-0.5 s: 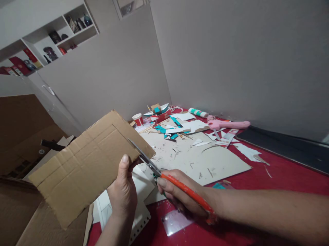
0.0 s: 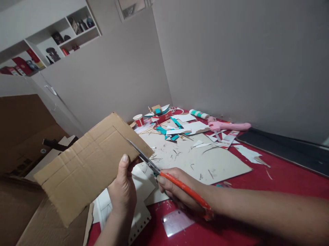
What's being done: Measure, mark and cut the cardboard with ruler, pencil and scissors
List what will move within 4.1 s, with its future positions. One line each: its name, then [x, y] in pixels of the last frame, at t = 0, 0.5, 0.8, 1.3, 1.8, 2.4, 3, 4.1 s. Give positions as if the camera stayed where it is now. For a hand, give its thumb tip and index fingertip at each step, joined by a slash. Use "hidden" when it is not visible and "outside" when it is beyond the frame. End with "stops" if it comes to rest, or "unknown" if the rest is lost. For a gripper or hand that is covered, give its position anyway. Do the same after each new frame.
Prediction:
orange and green handled scissors: [158, 173] [158, 171] [159, 171] [159, 172] [160, 174] [160, 174] [161, 169] [163, 157]
marked brown cardboard sheet: [91, 167] [88, 169] [92, 168] [94, 167] [94, 168] [96, 165] [105, 158] [115, 149]
left hand: [124, 154]/[118, 149] [124, 155]/[117, 150] [125, 154]/[125, 154] [126, 154]/[122, 151] [126, 153]/[125, 152] [128, 155]/[126, 154] [122, 157]/[122, 157] [162, 167]/[167, 173]
right hand: [156, 177]/[168, 190] [159, 173]/[163, 191] [158, 174]/[164, 192] [157, 174]/[170, 193] [155, 180]/[172, 192] [158, 179]/[169, 196] [156, 175]/[167, 186] [159, 157]/[166, 176]

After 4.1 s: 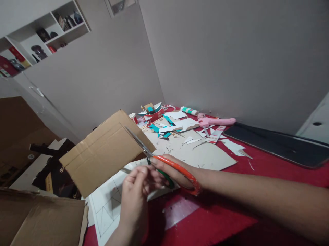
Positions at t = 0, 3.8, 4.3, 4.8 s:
marked brown cardboard sheet: [104, 152] [116, 165] [118, 163] [113, 162]
left hand: [151, 167]/[156, 172] [121, 146]/[123, 150] [121, 146]/[124, 149] [116, 144]/[121, 136]

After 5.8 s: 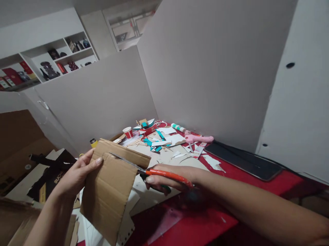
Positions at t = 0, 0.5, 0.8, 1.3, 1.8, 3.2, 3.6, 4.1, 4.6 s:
orange and green handled scissors: [146, 172] [145, 179] [144, 185] [146, 182] [148, 180] [147, 161] [141, 167] [138, 187] [138, 186]
marked brown cardboard sheet: [109, 189] [108, 202] [107, 209] [109, 215] [109, 214] [120, 153] [90, 155] [67, 159] [74, 167]
L-shaped cardboard offcut: hidden hidden hidden hidden hidden hidden hidden [106, 167] [108, 174]
left hand: [105, 159]/[107, 148] [108, 167]/[112, 160] [110, 171]/[114, 165] [110, 172]/[115, 167] [110, 173]/[115, 166] [127, 165]/[131, 167] [107, 160]/[105, 160] [81, 174]/[76, 175] [89, 174]/[85, 170]
right hand: [145, 180]/[157, 191] [143, 189]/[161, 193] [142, 193]/[159, 196] [142, 192]/[165, 192] [143, 189]/[166, 191] [139, 167]/[152, 180] [142, 169]/[142, 186] [142, 190]/[145, 208] [139, 181]/[146, 207]

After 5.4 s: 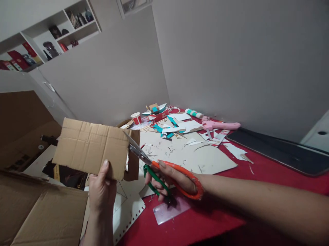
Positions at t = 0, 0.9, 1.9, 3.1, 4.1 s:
marked brown cardboard sheet: hidden [82, 154] [94, 150] [95, 151] [99, 151]
right hand: [158, 160]/[149, 183] [156, 164]/[156, 178] [151, 178]/[161, 182] [147, 183]/[166, 181] [146, 178]/[164, 182]

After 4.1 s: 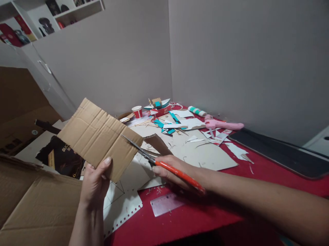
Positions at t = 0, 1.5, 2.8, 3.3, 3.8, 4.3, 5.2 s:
orange and green handled scissors: [154, 162] [153, 166] [154, 167] [153, 169] [153, 168] [155, 170] [154, 171]
marked brown cardboard sheet: [99, 139] [103, 146] [107, 147] [108, 149] [110, 153] [111, 153] [113, 157]
left hand: [111, 156]/[105, 145] [109, 154]/[99, 146] [110, 153]/[101, 147] [107, 152]/[98, 144] [110, 153]/[102, 143] [109, 153]/[101, 142] [109, 152]/[101, 145]
right hand: [150, 170]/[166, 175] [147, 177]/[164, 180] [148, 178]/[164, 182] [147, 181]/[166, 184] [147, 178]/[163, 183] [148, 185]/[164, 187] [149, 184]/[163, 187]

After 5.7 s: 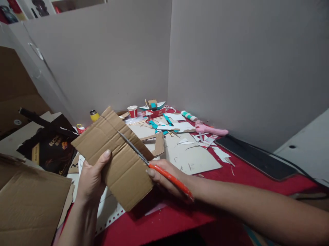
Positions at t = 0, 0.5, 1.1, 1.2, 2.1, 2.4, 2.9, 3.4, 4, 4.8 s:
orange and green handled scissors: [149, 165] [149, 165] [148, 165] [148, 165] [149, 163] [151, 164] [151, 162] [151, 158] [158, 136] [150, 140]
marked brown cardboard sheet: [115, 157] [115, 158] [118, 166] [118, 166] [125, 169] [125, 170] [130, 174] [133, 183] [122, 175] [115, 166]
straight cardboard strip: hidden hidden [139, 145] [139, 145] [140, 142] [141, 142] [142, 140] [143, 140] [140, 141] [144, 185]
left hand: [110, 150]/[100, 139] [110, 150]/[101, 138] [110, 150]/[103, 140] [110, 150]/[103, 140] [114, 152]/[110, 141] [115, 152]/[109, 141] [119, 153]/[113, 141] [122, 155]/[117, 143] [115, 153]/[113, 148] [109, 150]/[105, 145]
right hand: [145, 173]/[156, 181] [143, 176]/[158, 183] [144, 173]/[156, 181] [144, 173]/[157, 181] [145, 173]/[156, 179] [146, 173]/[159, 180] [148, 169]/[158, 178] [149, 163]/[159, 175] [151, 137]/[158, 150] [144, 152]/[151, 152]

